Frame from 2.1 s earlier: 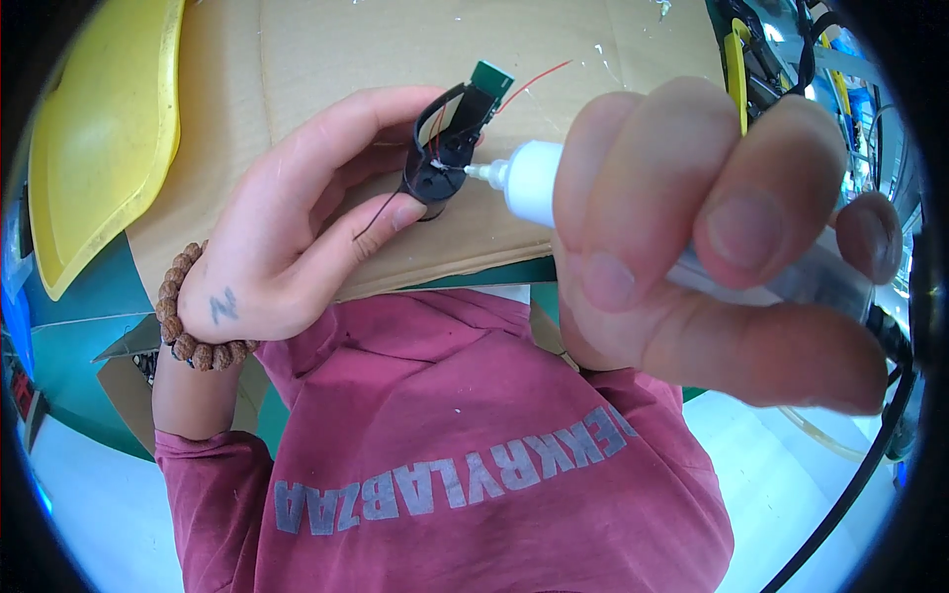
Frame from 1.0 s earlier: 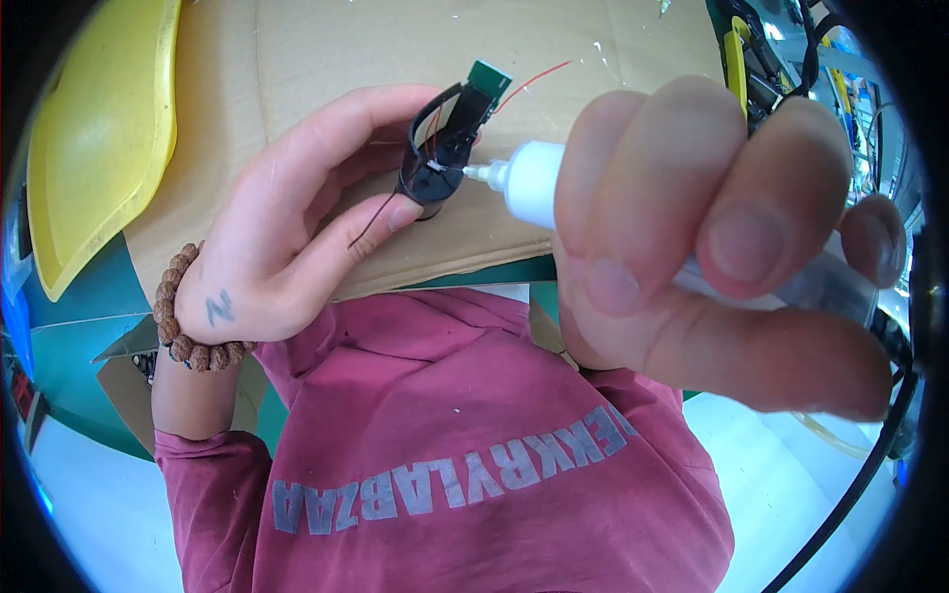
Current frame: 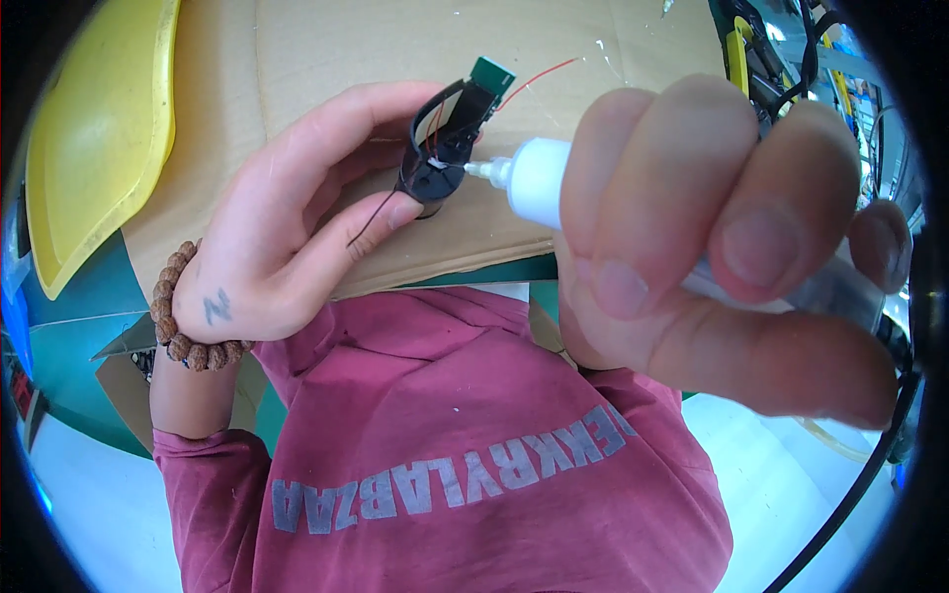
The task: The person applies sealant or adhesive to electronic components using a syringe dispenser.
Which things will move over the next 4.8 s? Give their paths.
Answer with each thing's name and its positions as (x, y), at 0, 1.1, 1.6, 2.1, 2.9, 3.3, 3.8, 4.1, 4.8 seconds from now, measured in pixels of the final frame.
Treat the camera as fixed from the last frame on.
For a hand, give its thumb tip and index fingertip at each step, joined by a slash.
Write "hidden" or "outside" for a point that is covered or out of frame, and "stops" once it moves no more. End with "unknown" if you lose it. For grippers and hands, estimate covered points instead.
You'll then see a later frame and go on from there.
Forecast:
glue syringe dispenser: hidden hidden hidden hidden (748, 364) (724, 345) (717, 295) (746, 305) (880, 228)
left hand: (398, 202)/(441, 92) (393, 204)/(437, 92) (401, 210)/(433, 92) (432, 198)/(486, 73) (810, 200)/(817, 174) unknown

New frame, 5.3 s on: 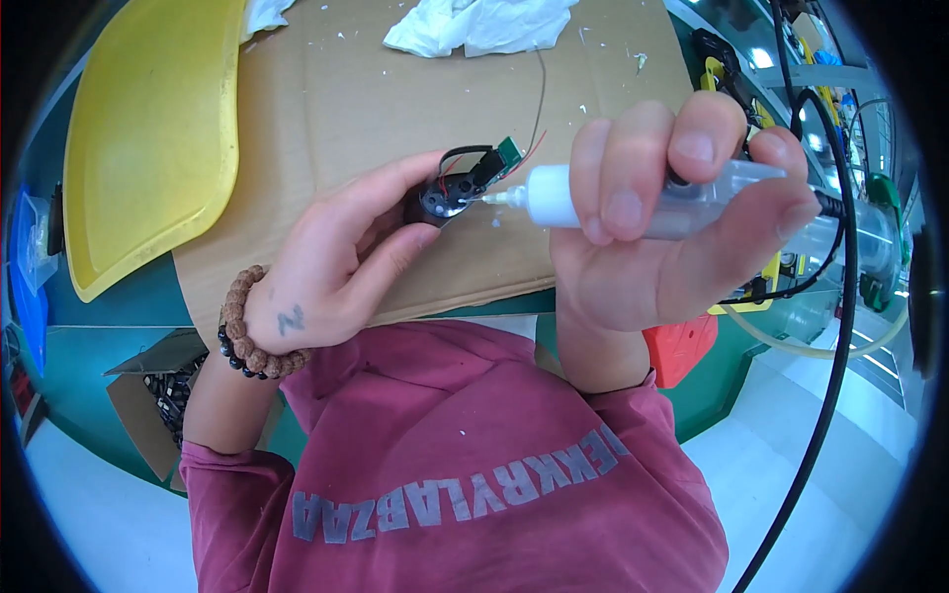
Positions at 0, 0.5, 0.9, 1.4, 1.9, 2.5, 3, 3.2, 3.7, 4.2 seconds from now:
glue syringe dispenser: (700, 202) (655, 203) (644, 210) (645, 215) (648, 223) (643, 230) (645, 237) (645, 239) hidden hidden
right hand: (807, 244)/(807, 156) (812, 270)/(798, 178) (807, 298)/(790, 187) (808, 312)/(796, 165) (810, 332)/(814, 197) (806, 351)/(813, 208) (806, 352)/(812, 209) (802, 353)/(814, 230) unknown

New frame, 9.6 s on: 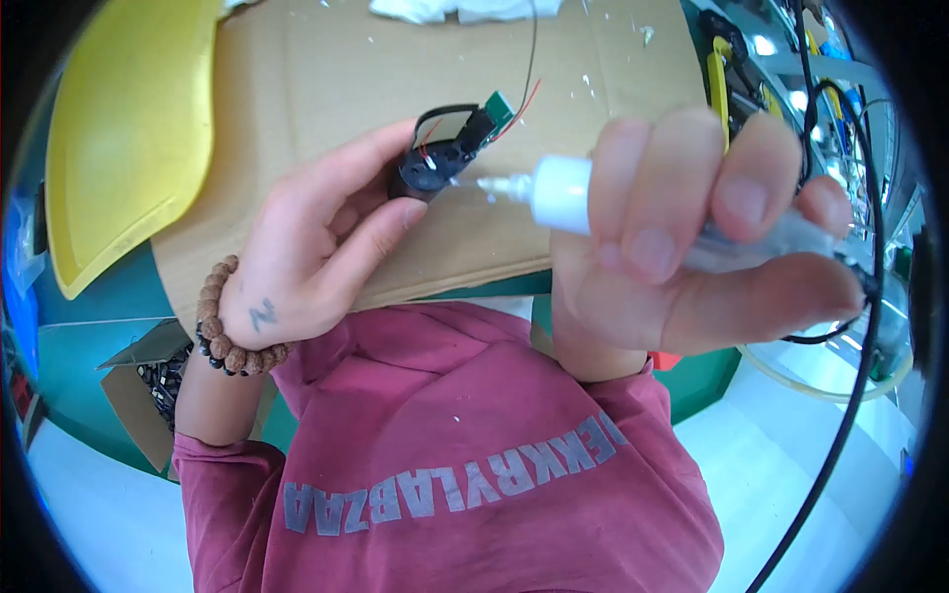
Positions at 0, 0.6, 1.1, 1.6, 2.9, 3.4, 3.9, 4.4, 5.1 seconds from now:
glue syringe dispenser: (706, 234) (712, 341) (723, 333) (668, 205) (634, 158) stops
black component with green circuit board: (439, 156) (691, 66) hidden hidden hidden hidden hidden hidden hidden
small yellow plastic tray: (734, 89) (734, 89) (734, 89) (734, 89) (760, 191) (765, 202) (754, 225) (740, 275) (613, 369)
pile of black components: hidden (786, 202) (786, 202) (786, 202) (759, 189) (776, 201) (779, 234) (788, 284) (640, 381)
left hand: (404, 215)/(425, 131) (679, 90)/(685, 43) (788, 156)/(793, 120) (378, 284)/(378, 242) (463, 298)/(502, 276) (474, 201)/(516, 172) (452, 131)/(478, 107) (444, 129)/(458, 104) (469, 129)/(487, 103)
right hand: (829, 339)/(863, 229) (674, 358)/(695, 326) (696, 341)/(706, 322) (662, 221)/(649, 140) (733, 289)/(718, 285) (734, 292)/(737, 285) (717, 301)/(713, 286) (715, 363)/(708, 350) (602, 428)/(599, 420)

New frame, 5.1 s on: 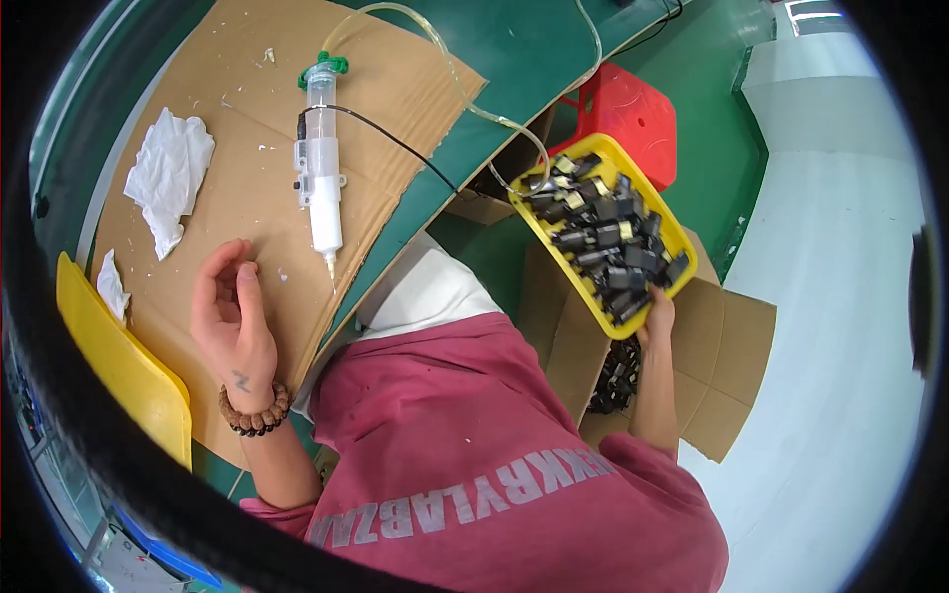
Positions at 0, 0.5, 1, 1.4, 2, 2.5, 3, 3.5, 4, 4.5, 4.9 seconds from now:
small yellow plastic tray: (605, 234) (562, 156) (579, 125) (750, 208) outside outside outside (635, 181) (475, 206) (379, 243) (346, 472)
pile of black components: (608, 237) (617, 281) (626, 339) (626, 339) hidden hidden hidden hidden hidden hidden hidden
open cardboard box of black parts: (348, 521) (348, 521) (348, 521) (348, 521) (348, 521) (348, 521) (350, 520) (350, 511) (352, 508) (353, 516) (356, 554)
left hand: (246, 269)/(239, 245) (251, 263)/(243, 239) (242, 273)/(237, 247) (254, 268)/(249, 247) (263, 275)/(247, 256) (316, 454)/(298, 449) (357, 488)/(344, 497) (362, 466)/(360, 470) (364, 454)/(358, 453) (373, 474)/(357, 468) (360, 477)/(349, 473)
right hand: (651, 285)/(645, 279) (580, 161)/(577, 158) (613, 115)/(612, 126) (802, 295)/(795, 271) outside outside outside (680, 201)/(655, 163) (543, 172)/(496, 140) (529, 258)/(477, 221) (358, 499)/(306, 445)

